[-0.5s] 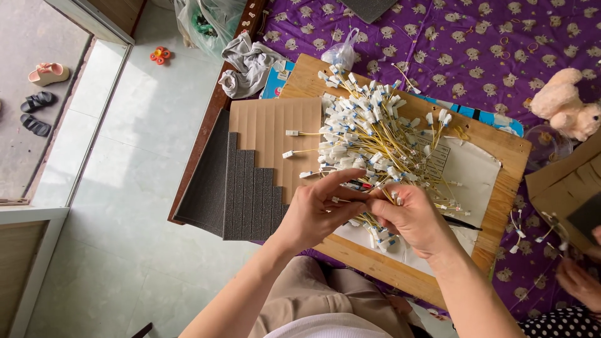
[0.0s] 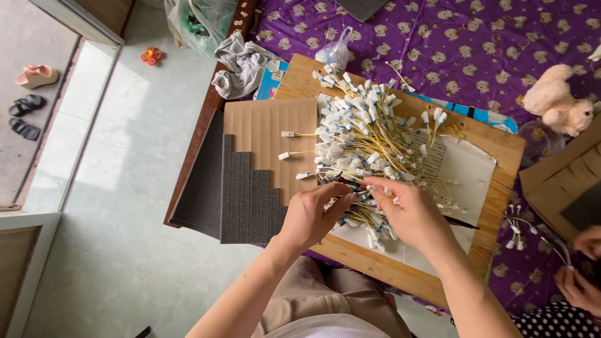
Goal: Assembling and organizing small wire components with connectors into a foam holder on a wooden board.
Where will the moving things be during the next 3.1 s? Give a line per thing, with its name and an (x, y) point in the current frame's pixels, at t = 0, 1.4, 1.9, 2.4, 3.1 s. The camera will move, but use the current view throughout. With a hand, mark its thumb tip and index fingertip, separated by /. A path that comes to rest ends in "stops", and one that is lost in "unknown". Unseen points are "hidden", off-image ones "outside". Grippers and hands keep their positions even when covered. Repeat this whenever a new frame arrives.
small dark foam piece: (228, 144) hidden (235, 147) (228, 150) (266, 149)
left hand: (351, 199)/(351, 192) (236, 157)/(236, 131) (234, 159)/(237, 141) (226, 171)/(229, 154) (265, 153)/(247, 141)
right hand: (377, 193)/(368, 186) (359, 188)/(362, 185) (359, 188)/(361, 185) (360, 188)/(363, 185) (364, 189)/(367, 191)

